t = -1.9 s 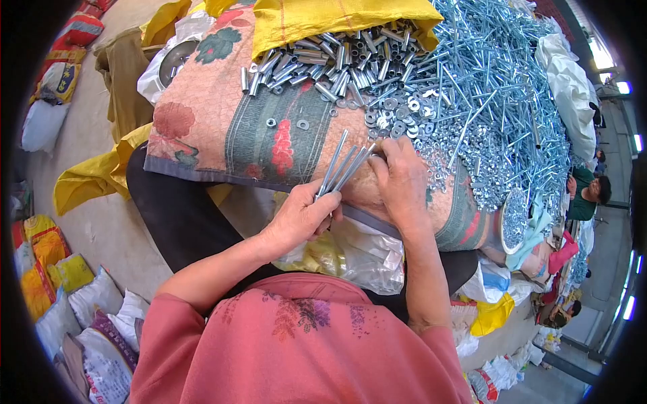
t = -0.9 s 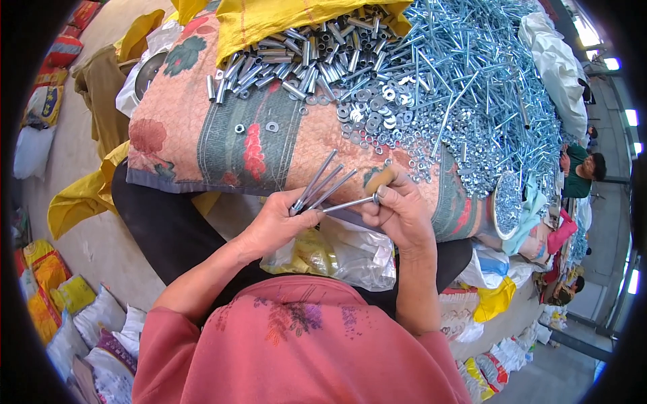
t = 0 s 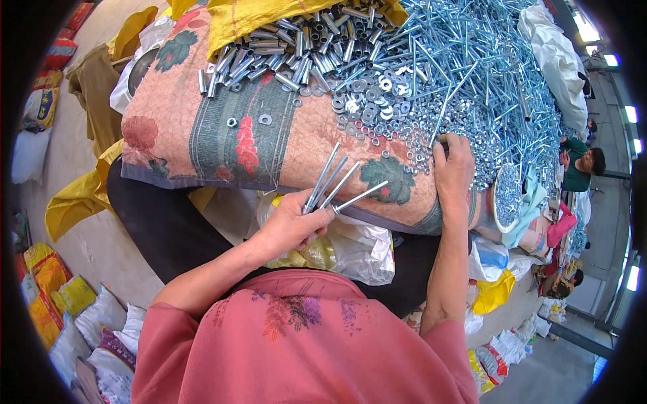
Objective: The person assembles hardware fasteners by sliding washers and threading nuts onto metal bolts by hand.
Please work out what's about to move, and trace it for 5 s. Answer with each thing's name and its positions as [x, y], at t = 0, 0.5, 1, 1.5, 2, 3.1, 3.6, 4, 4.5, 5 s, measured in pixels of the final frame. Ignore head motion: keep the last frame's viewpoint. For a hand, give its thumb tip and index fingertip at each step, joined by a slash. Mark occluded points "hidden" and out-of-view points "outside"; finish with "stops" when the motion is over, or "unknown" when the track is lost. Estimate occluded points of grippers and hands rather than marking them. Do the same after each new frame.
bunch of sleeved steel bolts: [332, 185] [333, 189] [332, 190] [322, 180] [326, 184] [333, 212] [321, 196] [311, 184] [313, 176] [316, 182]
flat steel washer: [336, 210] [336, 216] [333, 216] [349, 209] [356, 214] hidden hidden hidden hidden hidden
small hex nut: hidden [395, 181] [355, 209] [362, 205] [368, 211] hidden hidden hidden hidden hidden
left hand: [333, 213]/[327, 215] [333, 218]/[328, 222] [330, 218]/[328, 219] [328, 216]/[326, 216] [332, 221]/[328, 221] [325, 229]/[318, 220] [326, 215]/[339, 192] [315, 207]/[334, 199] [314, 204]/[318, 204] [316, 211]/[316, 204]
right hand: [440, 145]/[445, 142] [395, 188]/[396, 177] [360, 211]/[358, 202] [359, 211]/[360, 196] [390, 195]/[380, 176] [350, 215]/[349, 209] [367, 167]/[371, 151] [366, 139]/[368, 132] [361, 138]/[367, 130] [370, 165]/[370, 156]

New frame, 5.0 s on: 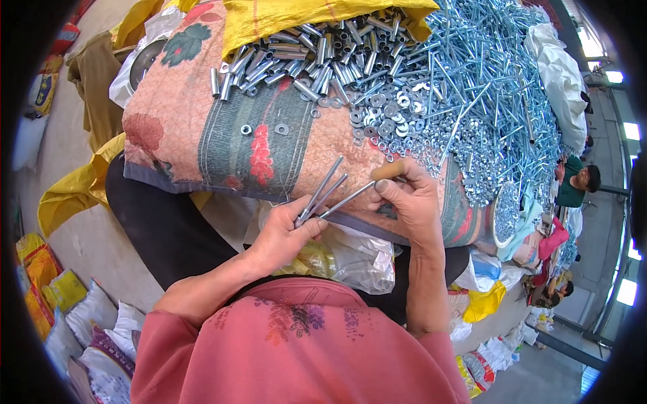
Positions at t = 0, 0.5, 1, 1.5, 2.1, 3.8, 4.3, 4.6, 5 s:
bunch of sleeved steel bolts: [326, 194] [325, 192] [331, 201] [336, 197] [333, 216] [314, 183] [337, 231] [324, 193] [345, 226]
flat steel washer: [376, 182] [331, 216] [339, 224] [336, 222] [331, 248] [350, 211] [349, 215] [349, 217] hidden
small hex nut: hidden hidden hidden [390, 193] [389, 234] [355, 210] [358, 230] [355, 216] hidden
left hand: [325, 223]/[325, 216] [328, 226]/[327, 223] [335, 230]/[333, 228] [333, 229]/[332, 227] [324, 250]/[325, 248] [333, 229]/[329, 228] [328, 241]/[323, 232] [327, 231]/[320, 229] [334, 242]/[327, 234]
right hand: [382, 181]/[382, 172] [419, 179]/[421, 163] [449, 161]/[452, 155] [388, 201]/[394, 192] [384, 234]/[394, 219] [386, 214]/[370, 205] [362, 223]/[355, 224] [387, 223]/[374, 207] [359, 224]/[356, 213]

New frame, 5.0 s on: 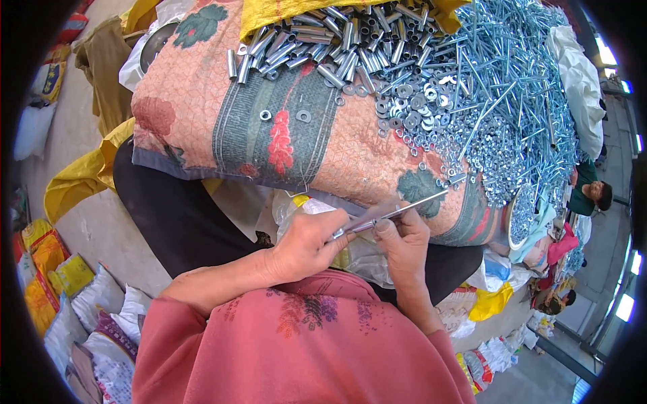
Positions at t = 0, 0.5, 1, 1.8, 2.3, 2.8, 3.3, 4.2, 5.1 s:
bunch of sleeved steel bolts: [364, 220] [342, 176] [341, 177] [353, 192] [353, 191] [357, 198] [353, 197] [349, 184] [344, 181]
flat steel washer: hidden hidden [384, 167] [385, 208] [351, 217] [351, 223] [346, 221] [368, 211] [364, 206]
small hex nut: hidden hidden hidden hidden hidden [400, 206] [393, 201] [381, 208] [370, 204]
left hand: [352, 236]/[345, 228] [334, 208]/[336, 207] [335, 201]/[332, 206] [342, 224]/[336, 226] [344, 221]/[340, 222] [347, 227]/[342, 232] [341, 227]/[340, 228] [347, 219]/[340, 222] [344, 223]/[338, 224]
right hand: [379, 219]/[376, 207] [388, 154]/[394, 138] [387, 164]/[387, 158] [391, 195]/[364, 202] [477, 172]/[482, 166] [394, 214]/[398, 198] [387, 207]/[392, 194] [381, 211]/[386, 194] [417, 207]/[389, 204]

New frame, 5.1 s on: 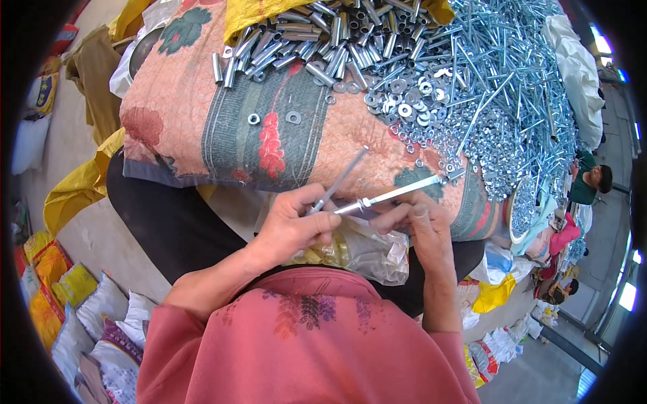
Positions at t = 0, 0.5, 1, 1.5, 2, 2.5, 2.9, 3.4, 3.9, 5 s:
bunch of sleeved steel bolts: [339, 181] [363, 217] [360, 195] [347, 181] [351, 180] [351, 179] [352, 176] [351, 188] [355, 206] [370, 216]
flat steel washer: hidden hidden hidden hidden hidden [390, 141] [385, 144] [379, 172] [380, 195] [349, 223]
left hand: [340, 223]/[334, 225] [346, 234]/[334, 226] [340, 216]/[335, 226] [332, 206]/[330, 217] [326, 200]/[338, 208] [329, 200]/[340, 207] [330, 199]/[338, 204] [329, 208]/[330, 207] [329, 219]/[330, 224] [342, 226]/[339, 231]
right hand: [415, 205]/[386, 201] [368, 210]/[366, 207] [396, 142]/[403, 131] [400, 154]/[396, 144] [391, 143]/[390, 130] [395, 148]/[399, 141] [396, 154]/[399, 147] [384, 178]/[379, 164] [383, 191]/[377, 185] [479, 171]/[483, 167]

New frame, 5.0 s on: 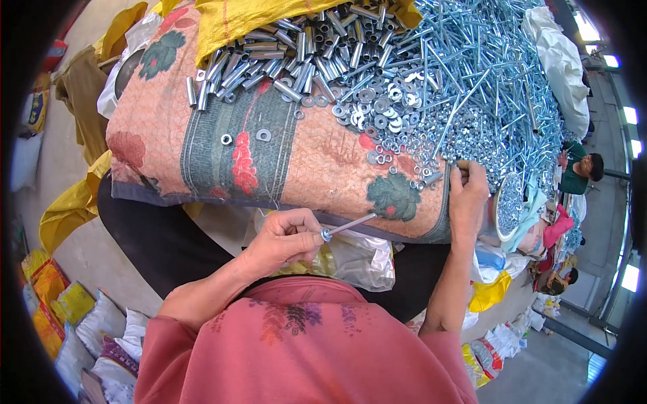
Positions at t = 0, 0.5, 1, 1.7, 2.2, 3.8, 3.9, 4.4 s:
bunch of sleeved steel bolts: [347, 226] [351, 232] [361, 226] [342, 188] [350, 198] hidden hidden hidden
bunch of long steel bolts: hidden hidden hidden hidden hidden [439, 80] [441, 84] [462, 114]
short metal sleeve: hidden hidden hidden hidden hidden [301, 77] [305, 79] [331, 129]
flat steel washer: [327, 234] [329, 240] [329, 230] [311, 211] [319, 219] hidden hidden hidden
small hex nut: hidden [381, 221] [337, 228] [320, 205] [325, 215] hidden hidden hidden
left hand: [320, 237]/[317, 242] [323, 241]/[319, 248] [320, 228]/[329, 224] [303, 213]/[309, 239] [312, 221]/[316, 245] [288, 95]/[286, 87] [288, 96]/[286, 87] [336, 131]/[341, 114]
right hand: [460, 171]/[464, 167] [379, 224]/[379, 212] [366, 229]/[365, 214] [377, 216]/[366, 196] [361, 228]/[351, 209] [420, 96]/[429, 103] [419, 95]/[429, 102] [456, 129]/[462, 121]

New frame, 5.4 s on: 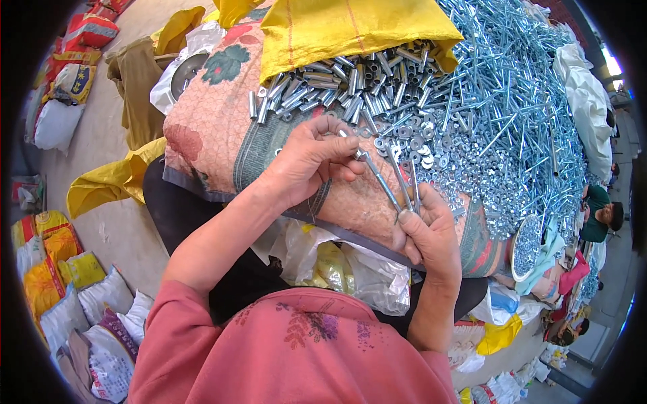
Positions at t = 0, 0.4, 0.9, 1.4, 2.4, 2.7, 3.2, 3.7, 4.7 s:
bunch of long steel bolts: [401, 185] [446, 157] [448, 175] [453, 208] [413, 159] [408, 156] [390, 168] [421, 133] [399, 170]
long steel bolt: [382, 183] [440, 177] [427, 171] [406, 176] [378, 96] [373, 97] [362, 100] [367, 106] [361, 79]
long steel bolt: hidden hidden hidden hidden hidden hidden [381, 167] [401, 195] [373, 79]
short metal sleeve: [351, 144] [365, 166] [369, 166] [362, 156] hidden hidden hidden hidden hidden
short metal sleeve: hidden hidden hidden hidden hidden [369, 120] [369, 136] [375, 154] hidden
left hand: [358, 142]/[354, 138] [366, 161]/[362, 156] [370, 162]/[368, 159] [362, 149]/[365, 148] [358, 120]/[346, 108] [367, 128]/[365, 122] [373, 135]/[374, 126] [368, 134]/[367, 140] [382, 116]/[382, 125]
right hand: [400, 211]/[397, 199] [449, 162]/[434, 162] [429, 169]/[426, 164] [409, 179]/[409, 170] [403, 174]/[391, 171] [401, 175]/[392, 171] [385, 184]/[385, 181] [424, 156]/[404, 162] [409, 188]/[406, 167]

